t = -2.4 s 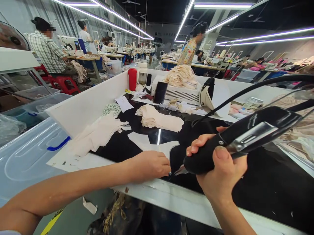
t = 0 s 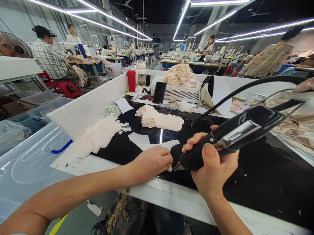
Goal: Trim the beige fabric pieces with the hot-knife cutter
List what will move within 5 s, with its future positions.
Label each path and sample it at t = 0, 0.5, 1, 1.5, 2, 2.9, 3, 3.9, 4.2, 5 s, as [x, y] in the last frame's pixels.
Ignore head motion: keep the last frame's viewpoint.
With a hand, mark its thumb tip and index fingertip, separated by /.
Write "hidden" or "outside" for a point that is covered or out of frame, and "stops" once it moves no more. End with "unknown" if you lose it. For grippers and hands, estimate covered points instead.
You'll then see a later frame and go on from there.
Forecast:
black hot-knife cutter: [227, 136] [223, 138] [218, 142] [224, 137] [225, 137] [223, 134] [223, 135] [221, 134] [225, 138] [228, 125]
curved pale fabric piece: [156, 150] [159, 152] [158, 152] [156, 150] [156, 151] [156, 151] [156, 151] [156, 151] [157, 152] [152, 157]
left hand: [170, 165]/[167, 166] [169, 168]/[169, 171] [172, 177]/[171, 170] [170, 176]/[170, 170] [170, 176]/[170, 169] [169, 175]/[170, 169] [169, 175]/[170, 168] [168, 174]/[172, 166] [168, 174]/[170, 170] [177, 166]/[179, 162]
right hand: [202, 140]/[213, 130] [200, 141]/[213, 131] [203, 141]/[217, 130] [203, 139]/[215, 129] [203, 139]/[215, 128] [202, 136]/[213, 129] [202, 137]/[213, 129] [199, 137]/[210, 131] [202, 141]/[212, 132] [210, 123]/[219, 126]

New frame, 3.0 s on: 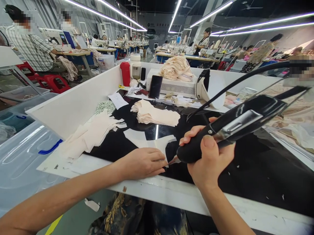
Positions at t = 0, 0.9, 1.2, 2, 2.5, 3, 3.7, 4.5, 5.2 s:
black hot-knife cutter: [223, 129] [220, 129] [225, 132] [226, 119] [227, 117] [228, 117] [226, 116] [228, 117] [234, 121]
curved pale fabric piece: [153, 147] [153, 147] [154, 148] [149, 153] [148, 152] [148, 152] [148, 152] [148, 152] [154, 154]
left hand: [166, 171]/[167, 164] [165, 169]/[169, 162] [165, 170]/[167, 165] [174, 161]/[176, 157] [172, 160]/[173, 153] [170, 158]/[174, 153] [171, 158]/[174, 153] [171, 158]/[174, 153] [169, 158]/[168, 157]
right hand: [201, 132]/[211, 124] [198, 133]/[209, 126] [201, 136]/[211, 126] [209, 117]/[216, 121] [208, 117]/[215, 119] [210, 117]/[216, 120] [209, 116]/[214, 121] [211, 116]/[219, 120] [216, 119]/[226, 114]

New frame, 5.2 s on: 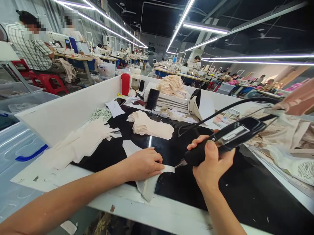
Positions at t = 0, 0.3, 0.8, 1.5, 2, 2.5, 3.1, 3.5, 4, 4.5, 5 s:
black hot-knife cutter: [222, 141] [224, 142] [225, 141] [214, 138] [225, 141] [221, 142] [219, 141] [217, 140] [223, 143] [214, 143] [224, 147]
left hand: [162, 172]/[160, 171] [162, 172]/[160, 172] [163, 173]/[160, 173] [165, 171]/[161, 172] [163, 170]/[157, 173] [163, 171]/[159, 174] [164, 181]/[166, 174] [163, 181]/[167, 174] [163, 178]/[165, 174] [162, 177]/[163, 174] [161, 176]/[161, 175]
right hand: [206, 138]/[215, 134] [207, 139]/[218, 135] [208, 139]/[219, 133] [197, 136]/[208, 132] [209, 139]/[220, 134] [204, 139]/[215, 134] [204, 138]/[214, 134] [202, 138]/[211, 135] [205, 140]/[213, 136] [199, 142]/[208, 138] [205, 143]/[215, 138]

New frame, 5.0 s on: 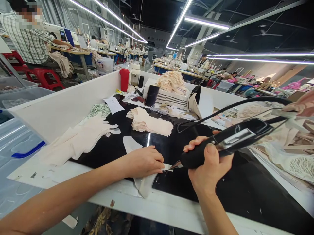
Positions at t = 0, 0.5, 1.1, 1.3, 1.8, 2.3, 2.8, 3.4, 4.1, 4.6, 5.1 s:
black hot-knife cutter: [223, 143] [229, 143] [223, 142] [230, 149] [232, 155] [230, 154] [230, 155] [230, 155] [228, 155] [230, 157] [220, 148]
left hand: [160, 171]/[160, 170] [157, 171]/[158, 168] [144, 161]/[152, 163] [143, 163]/[154, 166] [144, 167]/[150, 172] [148, 161]/[155, 164] [149, 167]/[157, 171] [148, 169]/[155, 175] [142, 170]/[158, 176] [141, 174]/[160, 178] [148, 177]/[159, 180]
right hand: [205, 139]/[214, 134] [210, 140]/[218, 136] [206, 141]/[215, 137] [209, 147]/[220, 141] [209, 153]/[222, 147] [206, 152]/[217, 151] [206, 152]/[216, 154] [206, 153]/[216, 153] [205, 154]/[214, 154] [205, 155]/[215, 150] [203, 147]/[212, 139]

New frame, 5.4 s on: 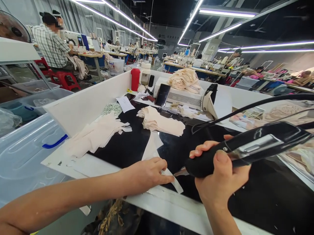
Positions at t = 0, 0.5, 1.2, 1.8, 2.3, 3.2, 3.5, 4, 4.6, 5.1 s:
black hot-knife cutter: [236, 149] [230, 142] [225, 142] [228, 141] [225, 142] [219, 138] [217, 139] [218, 142] [211, 137] [207, 134]
left hand: [159, 176]/[171, 180] [161, 177]/[171, 180] [159, 176]/[171, 179] [160, 175]/[171, 178] [160, 176]/[171, 179] [159, 175]/[171, 179] [158, 173]/[165, 173] [158, 184]/[161, 174] [160, 190]/[163, 173] [160, 188]/[163, 172]
right hand: [214, 146]/[227, 139] [211, 140]/[221, 134] [207, 139]/[217, 134] [209, 139]/[219, 133] [206, 140]/[216, 135] [201, 137]/[211, 134] [199, 138]/[209, 135] [198, 141]/[209, 136] [193, 134]/[206, 129] [190, 132]/[202, 127]

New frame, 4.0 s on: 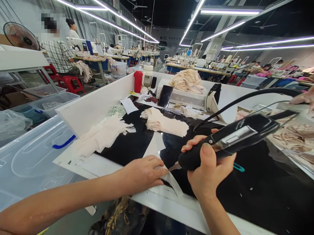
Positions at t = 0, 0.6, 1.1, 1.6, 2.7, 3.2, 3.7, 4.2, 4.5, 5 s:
black hot-knife cutter: [222, 141] [215, 137] [210, 133] [234, 141] [241, 152] [241, 152] [242, 154] [241, 154] [240, 152] [232, 145]
curved pale fabric piece: [155, 164] [156, 163] [156, 163] [156, 158] stops
left hand: [163, 184]/[166, 174] [164, 190]/[167, 173] [165, 187]/[167, 173] [151, 160]/[158, 162] [166, 172]/[162, 175] [170, 181]/[172, 181] [170, 180]/[172, 178] [168, 180]/[171, 179] [167, 181]/[172, 180] [166, 182]/[172, 180]
right hand: [201, 141]/[213, 135] [196, 134]/[210, 129] [193, 131]/[206, 127] [217, 137]/[227, 130] [217, 153]/[227, 143] [217, 153]/[227, 142] [217, 153]/[228, 142] [218, 154]/[228, 143] [220, 152]/[229, 140] [215, 142]/[225, 134]

